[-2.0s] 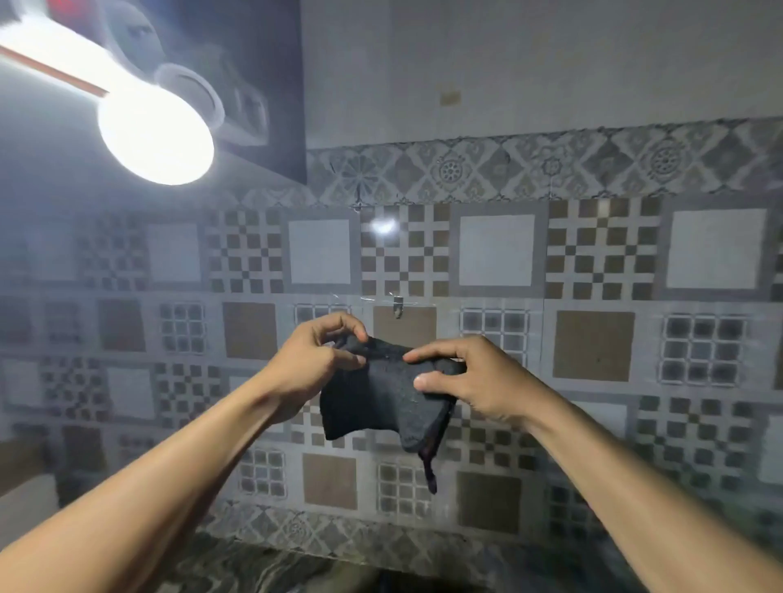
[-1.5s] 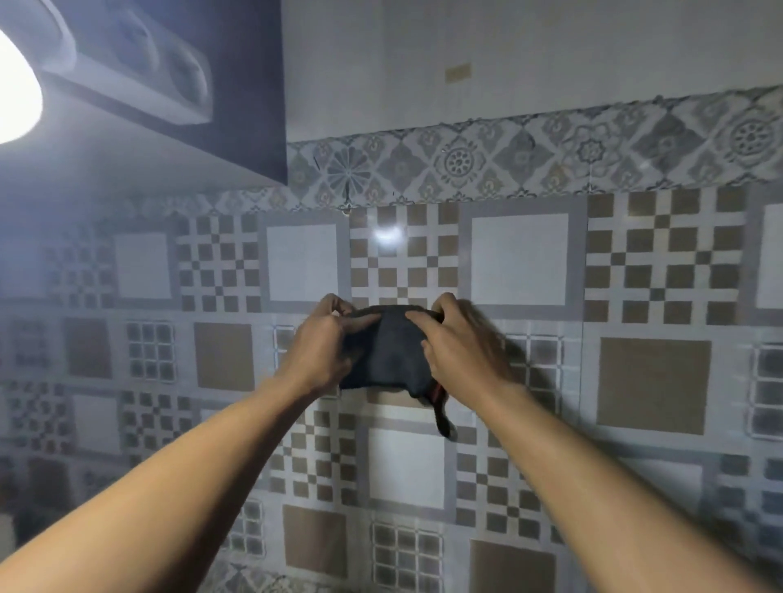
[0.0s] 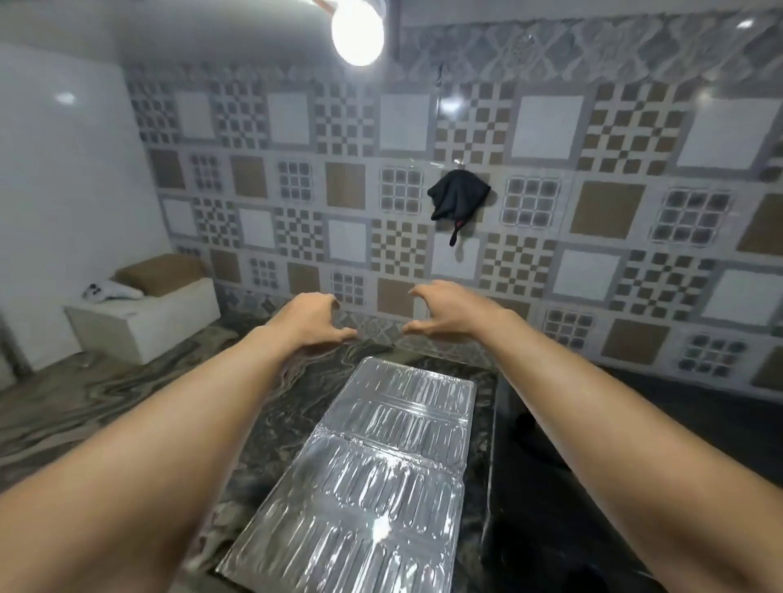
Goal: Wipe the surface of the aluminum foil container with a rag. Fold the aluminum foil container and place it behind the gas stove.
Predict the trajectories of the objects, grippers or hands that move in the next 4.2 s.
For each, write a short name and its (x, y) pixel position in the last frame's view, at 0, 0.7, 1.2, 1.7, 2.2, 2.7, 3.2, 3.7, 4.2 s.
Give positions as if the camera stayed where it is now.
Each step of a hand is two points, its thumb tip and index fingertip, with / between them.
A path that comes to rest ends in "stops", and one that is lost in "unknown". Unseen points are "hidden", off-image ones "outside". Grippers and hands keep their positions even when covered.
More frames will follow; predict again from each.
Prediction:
folding aluminum foil sheet: (382, 471) (382, 471) (408, 471) (402, 460) (403, 410) (396, 346) (374, 347) (358, 347) (373, 339)
left hand: (358, 331)/(333, 307) (314, 470)/(272, 467) (316, 517)/(281, 496) (275, 492)/(275, 474) (276, 377)/(286, 362) (299, 301)/(305, 296) (317, 296)/(315, 299) (303, 290)/(275, 266) (322, 306)/(260, 290)
right hand: (401, 327)/(413, 290) (361, 424)/(347, 388) (364, 474)/(314, 436) (352, 463)/(308, 424) (347, 366)/(332, 345) (382, 299)/(375, 298) (383, 304)/(374, 300) (380, 306)/(357, 297) (388, 301)/(354, 291)

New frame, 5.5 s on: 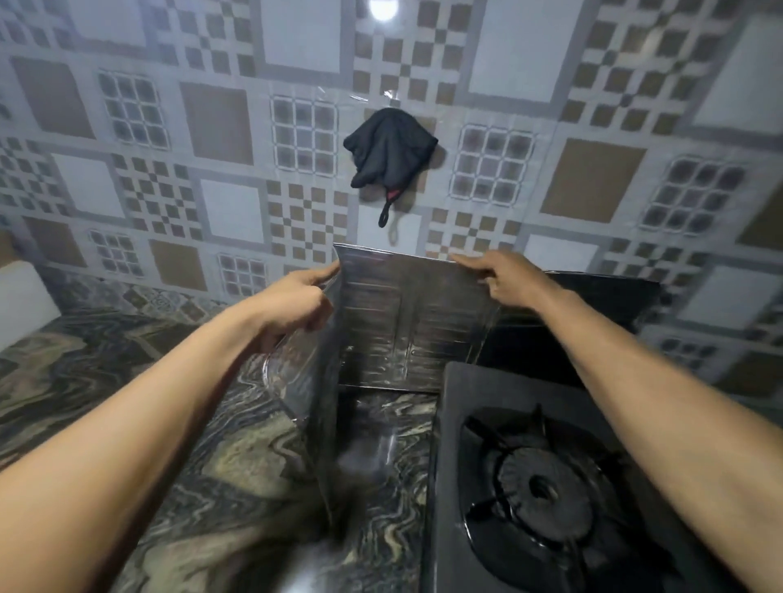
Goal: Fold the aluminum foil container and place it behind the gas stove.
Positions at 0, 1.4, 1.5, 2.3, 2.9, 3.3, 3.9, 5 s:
folding aluminum foil sheet: (414, 328) (568, 336) (571, 340) (557, 330) (562, 335) (554, 330) (541, 325) (540, 326)
left hand: (312, 320)/(347, 257) (487, 348)/(469, 301) (489, 357)/(462, 315) (449, 351)/(446, 352) (475, 309)/(474, 265) (461, 304)/(465, 246) (461, 301)/(461, 241) (641, 309)/(571, 270)
right hand: (491, 278)/(449, 254) (576, 304)/(556, 263) (542, 314)/(538, 257) (451, 309)/(449, 268) (548, 316)/(523, 291) (547, 308)/(524, 279) (501, 312)/(503, 269) (653, 356)/(668, 303)

